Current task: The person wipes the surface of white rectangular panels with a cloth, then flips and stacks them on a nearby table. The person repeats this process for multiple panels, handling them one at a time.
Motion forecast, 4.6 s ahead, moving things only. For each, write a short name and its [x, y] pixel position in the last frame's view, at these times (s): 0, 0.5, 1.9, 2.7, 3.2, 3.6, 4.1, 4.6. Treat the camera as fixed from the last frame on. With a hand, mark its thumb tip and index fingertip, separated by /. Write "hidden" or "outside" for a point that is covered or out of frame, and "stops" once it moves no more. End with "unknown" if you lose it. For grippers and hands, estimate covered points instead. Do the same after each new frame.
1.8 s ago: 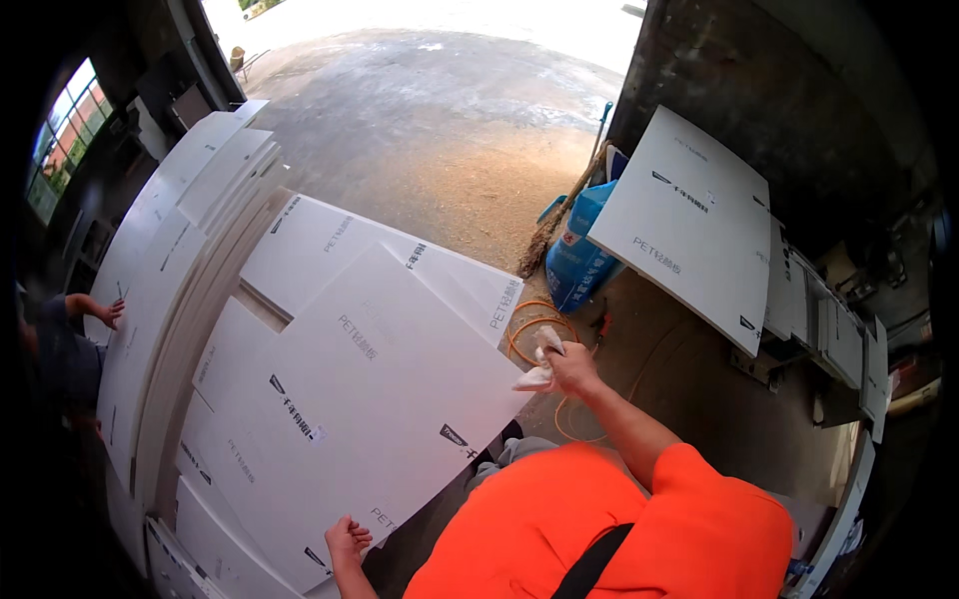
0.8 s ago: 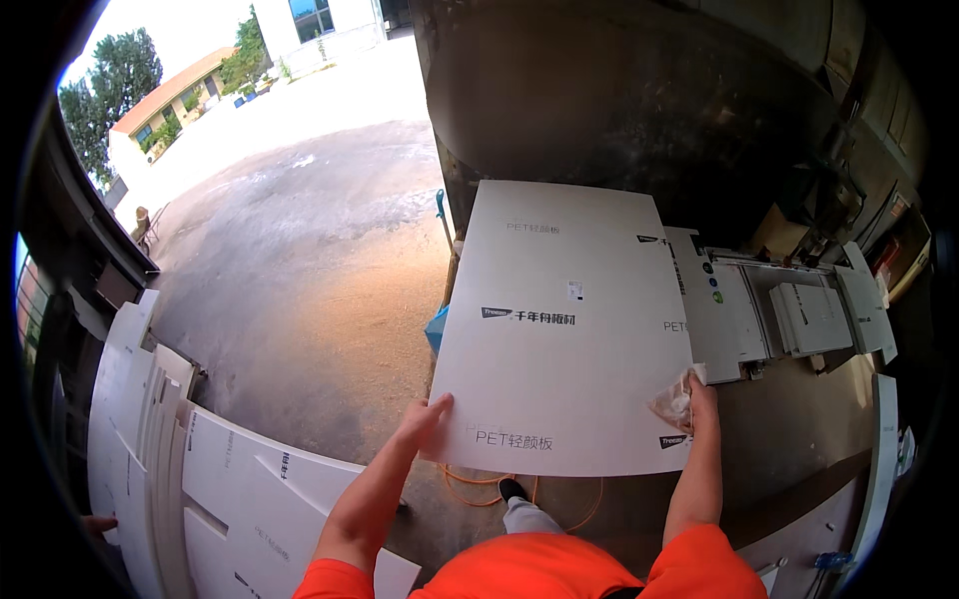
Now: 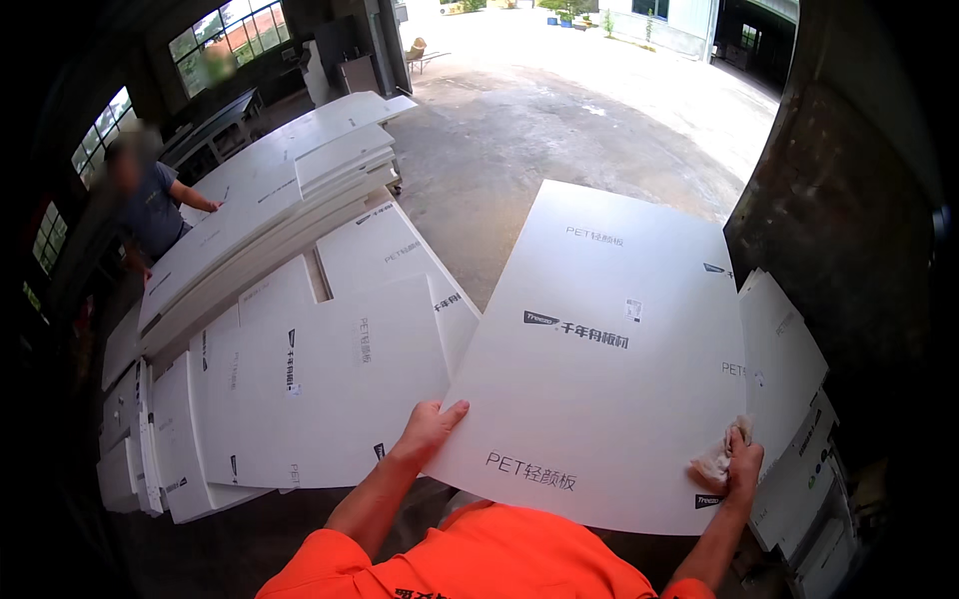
off-white wiping cloth: [716, 464] [513, 355] [408, 292] [501, 334] [567, 361] [537, 358] [492, 354] [440, 347]
large white printed panel: [607, 341] [340, 384] [338, 383] [327, 386] [359, 356] [380, 352] [382, 351] [347, 377]
left hand: [470, 400]/[472, 414] [326, 512]/[336, 515] [434, 464]/[442, 468] [341, 480]/[358, 473] [420, 425]/[440, 426] [341, 471]/[362, 472] [341, 463]/[358, 466] [423, 482]/[423, 478]
right hand: [739, 435]/[733, 445] [506, 332]/[513, 342] [397, 283]/[399, 278] [473, 414]/[483, 421] [533, 329]/[547, 349] [561, 304]/[569, 320] [552, 304]/[563, 318] [420, 338]/[428, 340]

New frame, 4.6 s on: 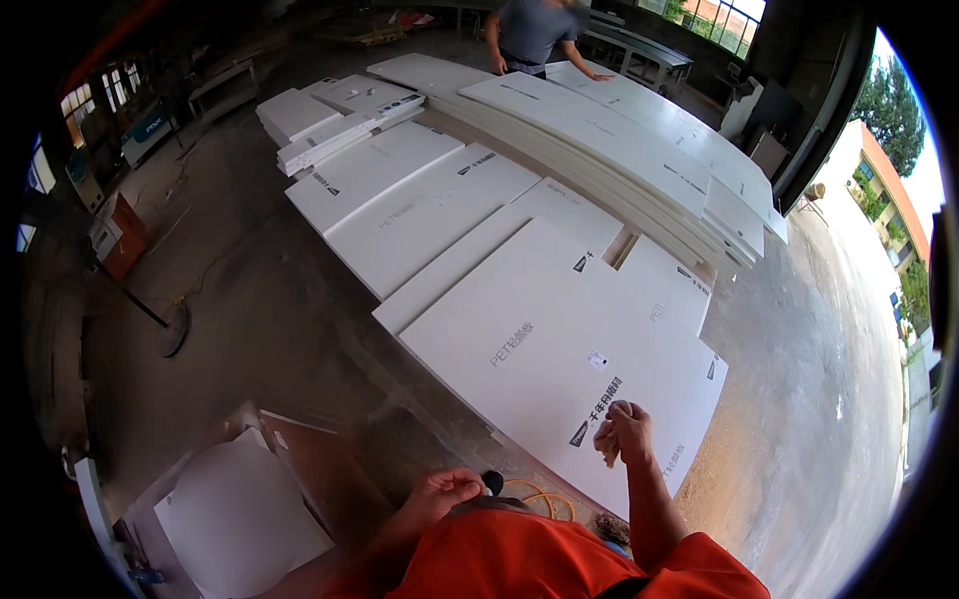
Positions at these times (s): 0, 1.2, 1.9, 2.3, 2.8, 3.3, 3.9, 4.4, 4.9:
off-white wiping cloth: [608, 434] [462, 550] [288, 534] [283, 584] outside hidden hidden hidden hidden
right hand: [610, 410]/[610, 419] [428, 536]/[437, 533] [264, 522]/[261, 514] [274, 578]/[263, 567] unknown

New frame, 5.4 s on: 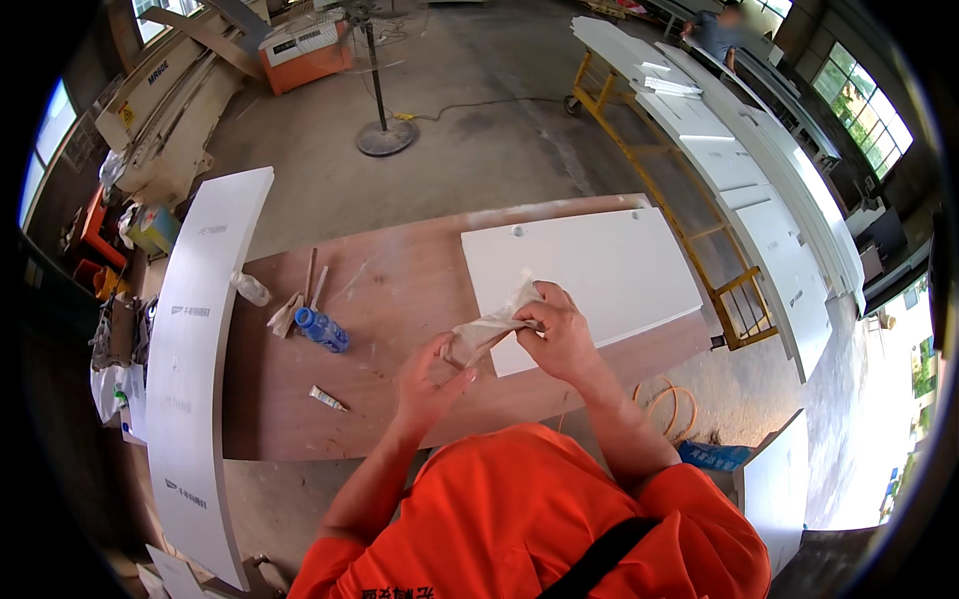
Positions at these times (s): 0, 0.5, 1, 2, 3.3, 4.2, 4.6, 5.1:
off-white wiping cloth: [491, 326] [496, 337] [477, 359] [451, 350] [304, 325] [298, 332] [309, 317] [388, 301]
blue plastic bottle: [322, 329] [322, 329] [322, 329] [322, 329] [317, 344] hidden hidden [343, 327]
left hand: [464, 368]/[454, 345] [469, 339]/[451, 330] [445, 342]/[432, 328] [398, 351]/[399, 337] [322, 407]/[333, 398] [347, 328]/[334, 323] [344, 323]/[328, 316] [331, 423]/[322, 417]
right hand: [524, 329]/[520, 317] [541, 329]/[541, 318] [518, 364]/[504, 336] [506, 303]/[448, 303] [299, 314]/[300, 299] [300, 329]/[291, 313] [306, 320]/[315, 311] [382, 294]/[384, 307]

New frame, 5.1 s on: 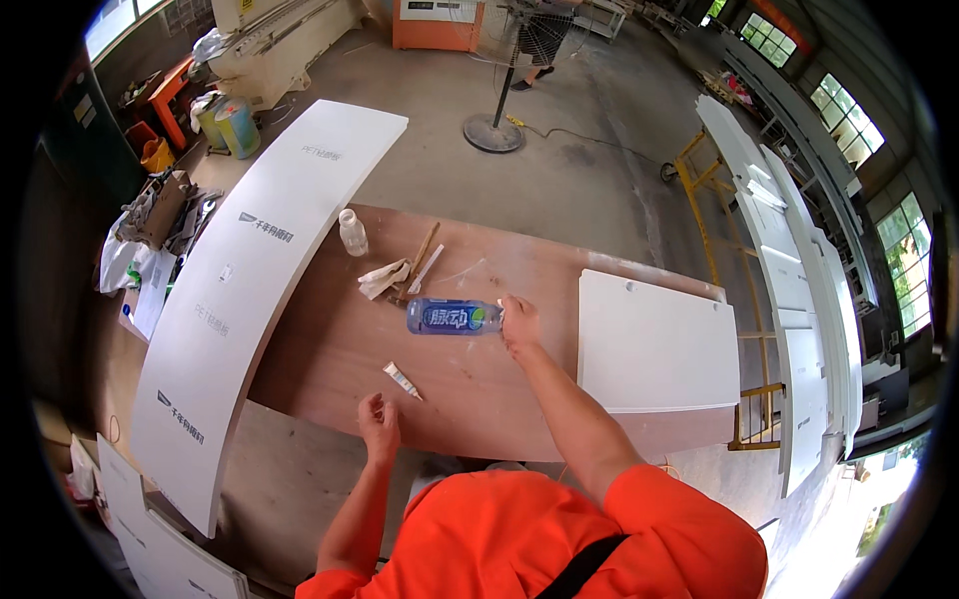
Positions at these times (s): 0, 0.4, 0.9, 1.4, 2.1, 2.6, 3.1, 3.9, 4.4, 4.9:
off-white wiping cloth: [506, 307] [509, 307] [513, 308] [580, 305] [581, 294] [578, 315] [578, 355] [618, 396] [722, 397] [721, 328]
white door panel with hinge holes: [659, 344] [659, 344] [659, 344] [659, 344] [659, 344] [659, 344] [659, 344] [668, 346] [677, 348] [680, 338]
blue plastic bottle: [453, 316] [457, 345] [449, 324] stops
left hand: [389, 403]/[379, 393] [423, 376]/[410, 358] [465, 335]/[446, 314] [438, 355]/[404, 338] [545, 418]/[533, 397] [531, 404]/[532, 393] [546, 401]/[547, 391] [584, 335]/[574, 314] [569, 336]/[562, 315] [561, 347]/[556, 324]
right hand: [503, 298]/[499, 312] [452, 320]/[459, 320] [519, 291]/[517, 297] [557, 318]/[568, 291] [557, 313]/[570, 284] [553, 332]/[564, 303] [553, 370]/[565, 338] [599, 401]/[616, 384] [714, 394]/[726, 393] [717, 322]/[728, 321]

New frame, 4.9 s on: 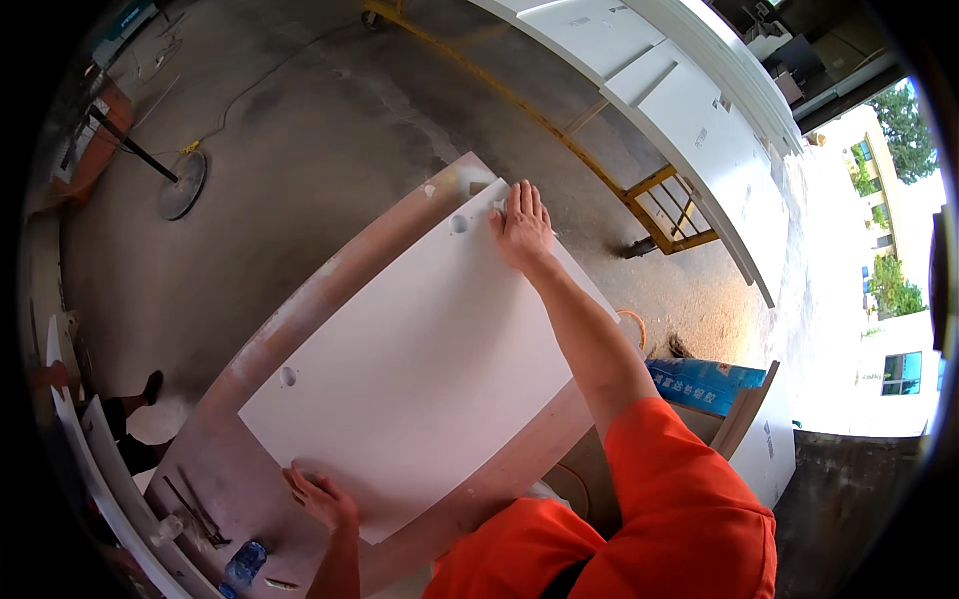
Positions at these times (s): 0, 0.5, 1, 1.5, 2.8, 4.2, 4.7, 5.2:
off-white wiping cloth: [517, 214] [302, 420] [357, 294] [546, 253] [652, 158] [394, 519] [585, 376] [612, 317]
white door panel with hinge holes: [420, 367] [418, 361] [373, 410] [399, 397] [479, 443] [408, 468] [487, 440] [555, 402]
left hand: [318, 476]/[291, 463] [322, 477]/[295, 464] [330, 473]/[299, 465] [327, 466]/[297, 463] [248, 495]/[266, 483] [354, 529]/[367, 521] [361, 513]/[352, 509] [391, 519]/[391, 519]
right hand: [500, 214]/[523, 188] [301, 454]/[283, 409] [338, 318]/[352, 273] [522, 253]/[547, 229] [650, 153]/[641, 166] [404, 536]/[383, 514] [568, 387]/[583, 357] [607, 322]/[612, 310]

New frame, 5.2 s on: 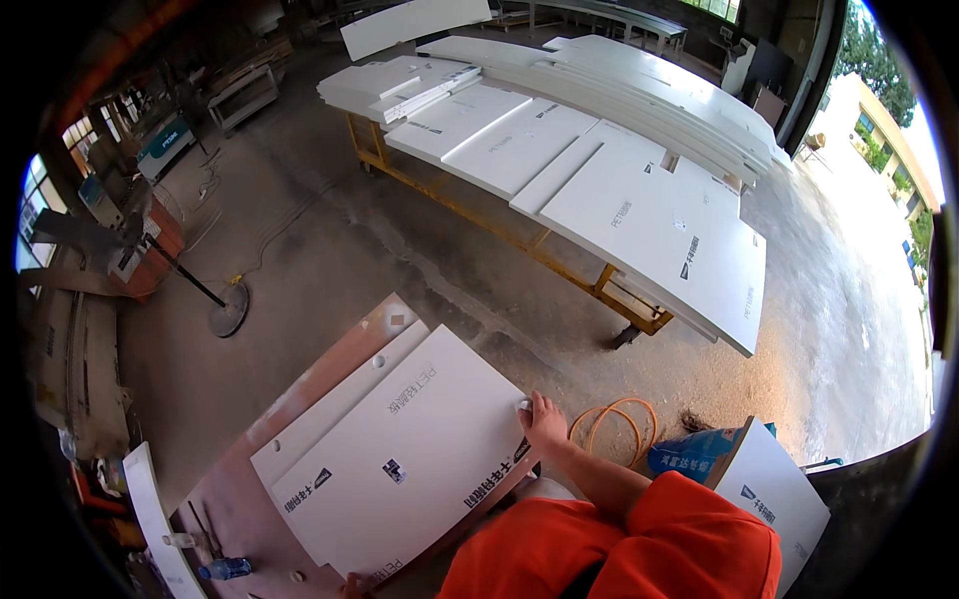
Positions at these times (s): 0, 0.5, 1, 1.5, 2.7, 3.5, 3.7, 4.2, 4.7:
off-white wiping cloth: [529, 407] [557, 343] [624, 225] [542, 173] [522, 166] [508, 267] [474, 330] [441, 352] [463, 365]
white door panel with hinge holes: [408, 461] [468, 400] [528, 229] [471, 157] [462, 107] [448, 120] stops
left hand: [347, 561]/[352, 565] [397, 483]/[401, 488] [434, 362]/[437, 370] [399, 246]/[403, 265] [436, 164]/[418, 173] [491, 381]/[488, 381] [470, 440]/[463, 441] [390, 479]/[360, 487] [389, 479]/[360, 487]
right hand: [521, 412]/[531, 401] [553, 339]/[555, 349] [627, 209]/[618, 210] [550, 166]/[544, 169] [526, 158]/[518, 161] [491, 242]/[483, 261] [460, 319]/[453, 331] [435, 371]/[434, 339] [452, 392]/[450, 354]

